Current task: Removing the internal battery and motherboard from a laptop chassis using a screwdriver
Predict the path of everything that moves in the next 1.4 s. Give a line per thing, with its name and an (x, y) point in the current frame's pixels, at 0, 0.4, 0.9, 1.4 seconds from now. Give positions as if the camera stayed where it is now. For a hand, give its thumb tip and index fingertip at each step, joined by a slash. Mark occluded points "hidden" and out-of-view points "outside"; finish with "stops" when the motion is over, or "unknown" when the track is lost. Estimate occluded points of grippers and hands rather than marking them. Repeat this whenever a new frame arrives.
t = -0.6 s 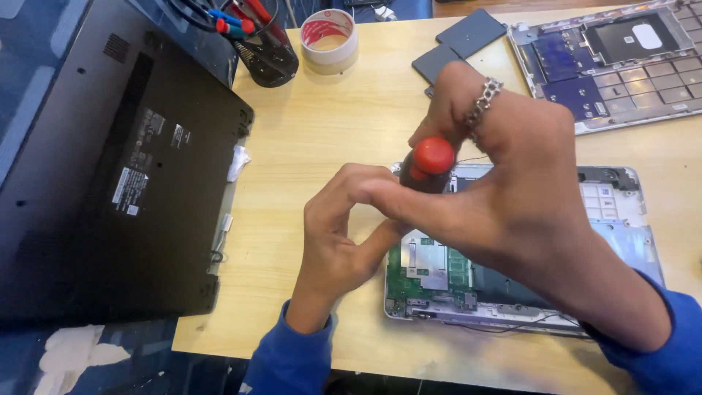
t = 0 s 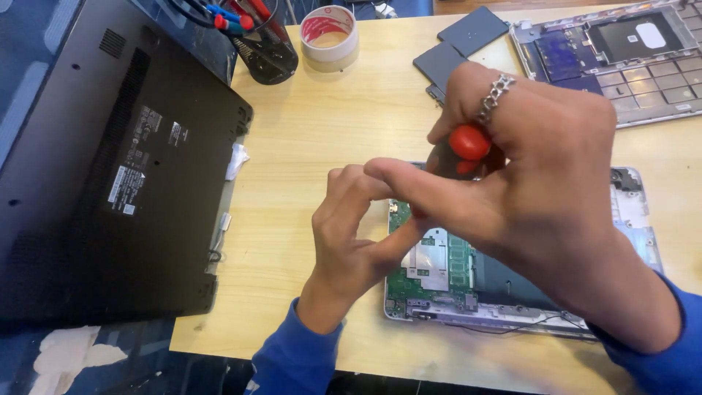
red and black screwdriver: (458, 157) (411, 166) (436, 158) (391, 180)
left hand: (426, 210)/(399, 196) (402, 209)/(408, 193) (403, 199)/(419, 202) (400, 225)/(415, 211)
right hand: (366, 168)/(453, 159) (389, 170)/(366, 139) (408, 192)/(371, 142) (363, 226)/(349, 178)

